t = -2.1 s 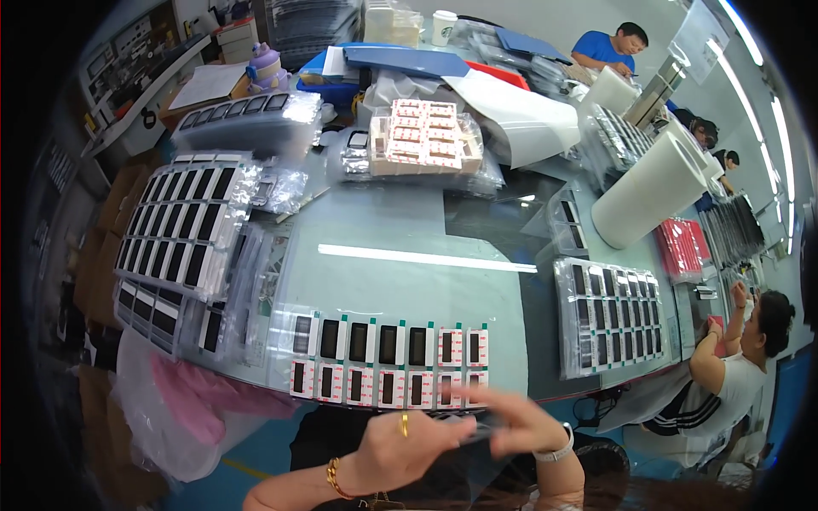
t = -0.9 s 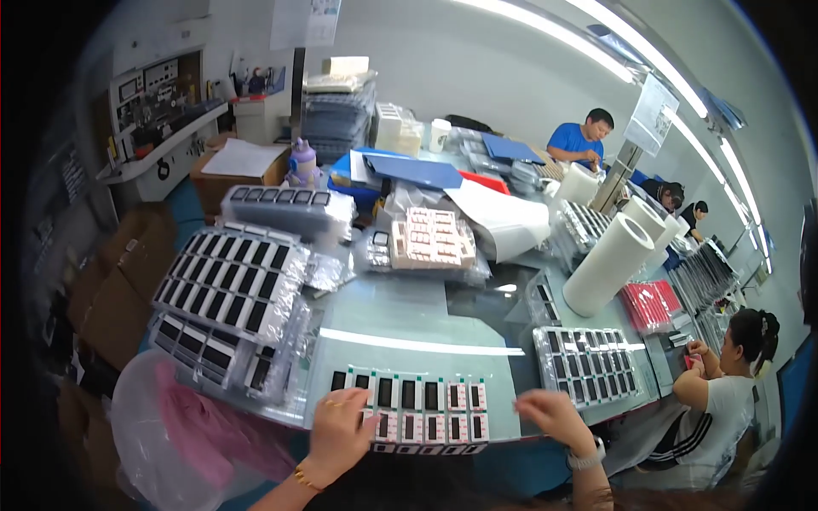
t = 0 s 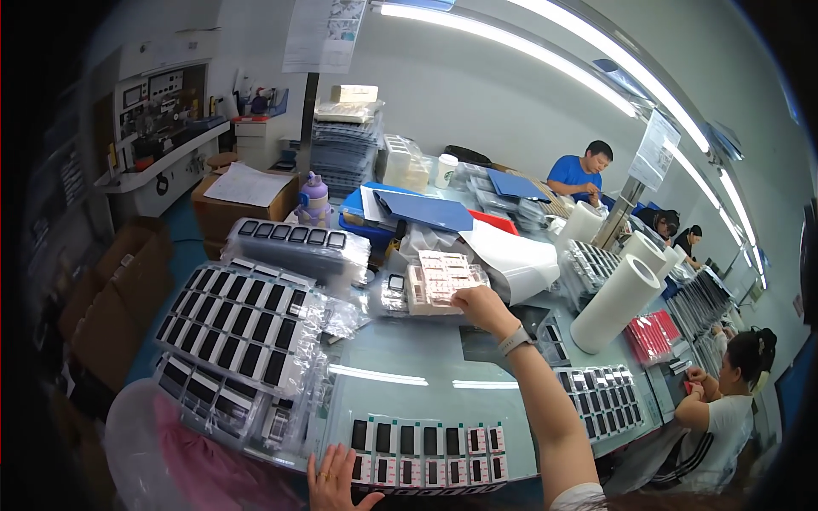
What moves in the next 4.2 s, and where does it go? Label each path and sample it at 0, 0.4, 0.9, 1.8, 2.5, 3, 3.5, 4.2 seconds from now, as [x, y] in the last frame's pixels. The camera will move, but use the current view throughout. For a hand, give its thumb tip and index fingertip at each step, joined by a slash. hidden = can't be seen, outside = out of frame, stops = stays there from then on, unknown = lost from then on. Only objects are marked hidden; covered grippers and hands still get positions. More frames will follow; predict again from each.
sheet of red-and-white adhesive frames: [447, 277] [485, 246] [413, 485] outside outside [434, 507] stops
red-and-white adhesive frame: hidden hidden hidden hidden [480, 453] [455, 440] stops
left hand: [330, 484]/[338, 448] [374, 487]/[350, 452] [377, 419]/[412, 430] [439, 498]/[439, 504] [435, 493]/[430, 492] [445, 485]/[447, 462] [446, 484]/[447, 461] [439, 484]/[452, 457]
right hand: [456, 301]/[457, 303] [499, 258]/[496, 253] [458, 459]/[466, 469] [458, 500]/[443, 478] [486, 444]/[487, 441] [467, 435]/[466, 433] stops

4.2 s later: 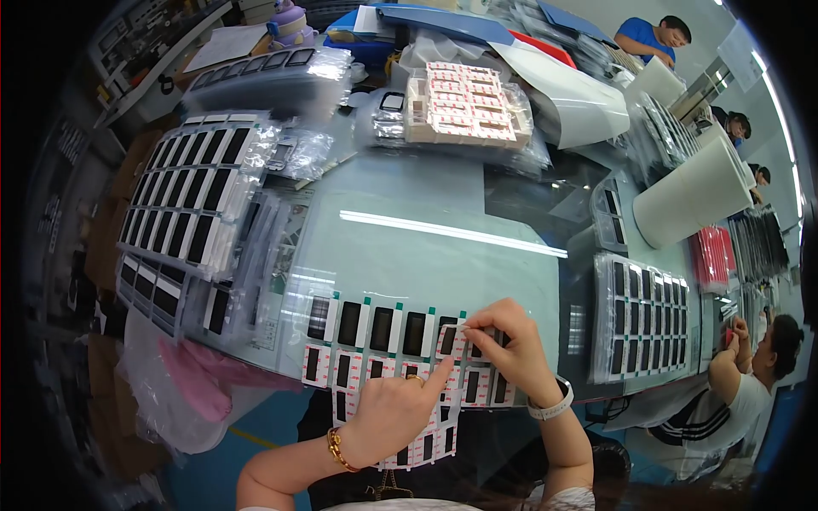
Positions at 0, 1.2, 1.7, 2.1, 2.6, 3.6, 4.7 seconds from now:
sheet of red-and-white adhesive frames: [409, 434] [410, 424] [420, 452] [406, 446] [398, 443] [378, 444] [383, 442]
left hand: [424, 395]/[447, 359] [436, 373]/[445, 335] [423, 426]/[424, 410] [408, 428]/[409, 424] [408, 414]/[404, 404] [407, 392]/[408, 365] [421, 387]/[431, 360]
right hand: [470, 335]/[470, 328] [475, 365]/[467, 341] [460, 415]/[457, 428] [471, 344]/[464, 321] [423, 405]/[418, 394] [444, 324]/[446, 320] [443, 330]/[444, 323]

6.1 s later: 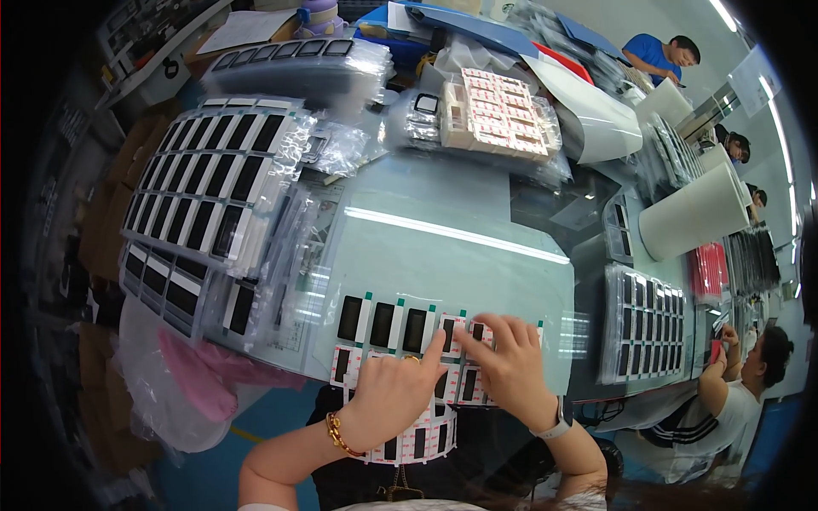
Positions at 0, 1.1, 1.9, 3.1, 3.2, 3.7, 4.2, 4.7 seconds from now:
sheet of red-and-white adhesive frames: [412, 434] [401, 458] [398, 448] [374, 440] [375, 440] [376, 443] [368, 441] [364, 434]
red-and-white adhesive frame: hidden hidden [401, 414] [421, 334] stops
left hand: [441, 373]/[442, 334] [399, 429]/[401, 425] [379, 385]/[393, 402] [408, 387]/[409, 359] [409, 386]/[409, 358] [421, 386]/[424, 354] [413, 380]/[411, 343] [412, 356]/[416, 314]
right hand: [488, 362]/[459, 332] [451, 376]/[438, 357] [431, 425]/[424, 418] [442, 326]/[441, 319] [442, 326]/[441, 320] [443, 328]/[440, 320] [437, 326]/[439, 314] [452, 329]/[438, 303]

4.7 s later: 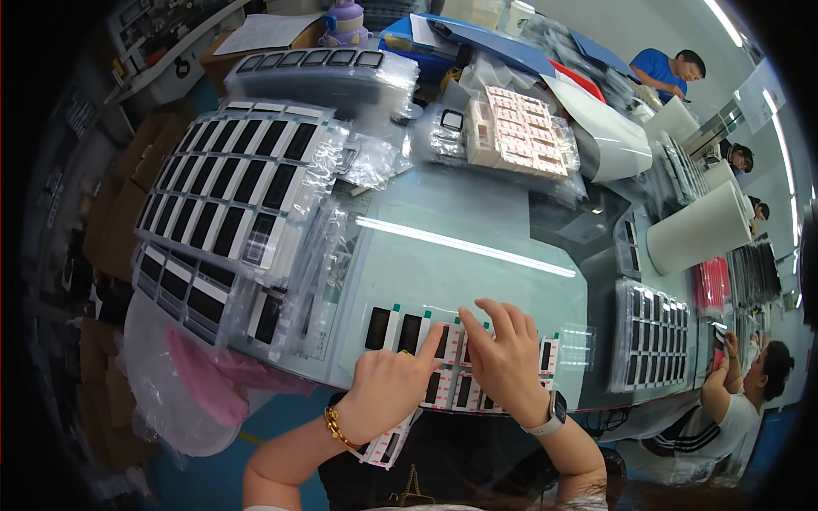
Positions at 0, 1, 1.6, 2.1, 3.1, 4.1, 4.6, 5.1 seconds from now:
sheet of red-and-white adhesive frames: [386, 442] [361, 480] [404, 489] [383, 467] [439, 445] [406, 418] [408, 418] [413, 420]
red-and-white adhesive frame: hidden hidden hidden [394, 456] [455, 427] [420, 339] stops
left hand: [434, 365]/[439, 325] [382, 432]/[381, 406] [392, 465]/[392, 458] [374, 434]/[381, 443] [428, 455]/[410, 427] [393, 388]/[396, 374] [395, 384]/[400, 362] [398, 387]/[408, 361]
right hand: [474, 340]/[463, 315] [378, 458]/[368, 448] [402, 453]/[398, 460] [397, 469]/[398, 463] [477, 417]/[482, 411] [436, 332]/[442, 329] stops

